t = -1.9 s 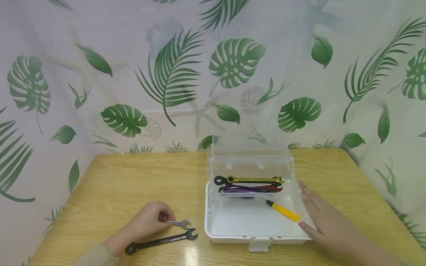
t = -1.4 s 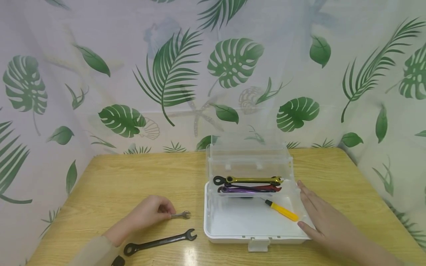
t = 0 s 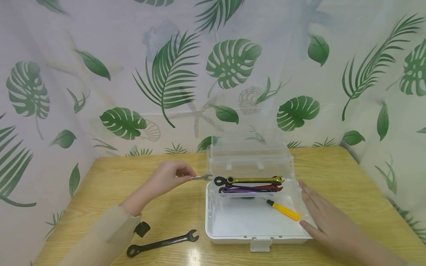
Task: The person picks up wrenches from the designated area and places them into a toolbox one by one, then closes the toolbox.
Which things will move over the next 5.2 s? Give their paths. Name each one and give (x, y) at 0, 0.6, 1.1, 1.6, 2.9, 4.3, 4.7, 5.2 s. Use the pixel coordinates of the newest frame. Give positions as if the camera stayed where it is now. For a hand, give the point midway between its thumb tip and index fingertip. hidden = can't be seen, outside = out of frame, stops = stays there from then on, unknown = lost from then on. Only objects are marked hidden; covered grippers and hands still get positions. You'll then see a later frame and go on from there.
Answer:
small silver wrench: (198, 177) (225, 172) (243, 170) (253, 175) (251, 175) (246, 176) stops
left hand: (201, 174) (226, 169) (242, 167) (252, 170) (252, 170) (222, 173) (212, 180) (201, 191)

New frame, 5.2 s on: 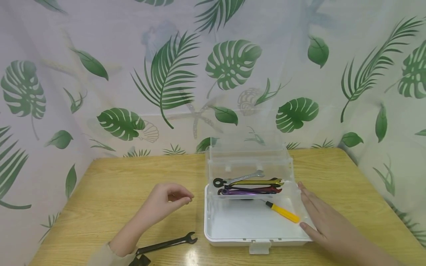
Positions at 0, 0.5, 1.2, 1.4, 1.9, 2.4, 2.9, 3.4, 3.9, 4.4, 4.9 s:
large black wrench: (162, 245) (162, 245) (162, 245) (162, 245) (165, 243) (163, 243) (162, 244) (163, 244) (163, 241) (160, 235) (164, 216)
left hand: (200, 193) (194, 208) (188, 220) (186, 222) (184, 230) (183, 236) (182, 236) (181, 237) (183, 235) (181, 229) (182, 212)

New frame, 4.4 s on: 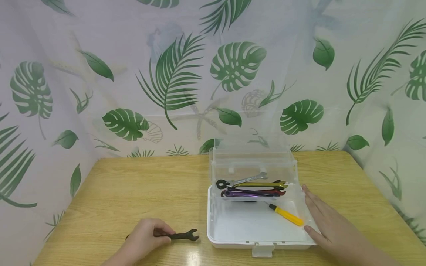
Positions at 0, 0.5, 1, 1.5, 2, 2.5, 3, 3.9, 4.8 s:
large black wrench: (164, 236) (167, 217) (185, 199) (205, 187) (228, 178) (244, 178) (256, 178) (256, 184) (251, 184)
left hand: (183, 230) (185, 213) (199, 196) (215, 184) (234, 175) (250, 175) (261, 174) (260, 178) (259, 175)

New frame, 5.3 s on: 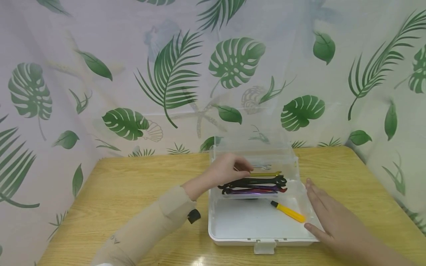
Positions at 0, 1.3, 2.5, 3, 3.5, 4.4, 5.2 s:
left hand: (254, 169) (222, 145) (214, 154) (218, 154) (222, 153) (223, 153) (220, 149)
right hand: (302, 198) (296, 158) (295, 155) (294, 156) (292, 152) (294, 152) (297, 150)

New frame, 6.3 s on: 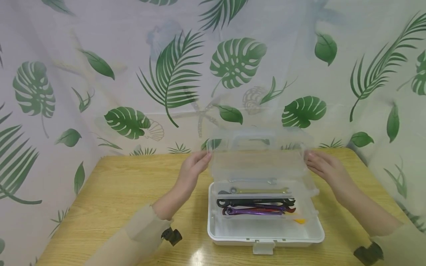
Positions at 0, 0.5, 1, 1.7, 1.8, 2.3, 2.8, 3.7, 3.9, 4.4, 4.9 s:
white toolbox with clear lid: (262, 191) (264, 195) (264, 199) (265, 205) (265, 206) stops
left hand: (217, 152) (217, 160) (219, 170) (221, 192) (221, 196) (222, 205) (222, 209) (233, 216) (244, 219) (261, 226) (264, 223)
right hand: (307, 152) (310, 160) (313, 172) (317, 192) (317, 196) (313, 204) (312, 209) (306, 213) (301, 217) (284, 229) (280, 228)

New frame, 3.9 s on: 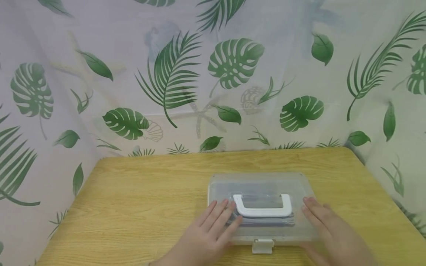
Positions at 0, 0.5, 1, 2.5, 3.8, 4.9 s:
left hand: (242, 218) (260, 225) (263, 222) (266, 227) (267, 221) (266, 221)
right hand: (300, 216) (282, 228) (278, 227) (278, 231) (278, 221) (276, 221)

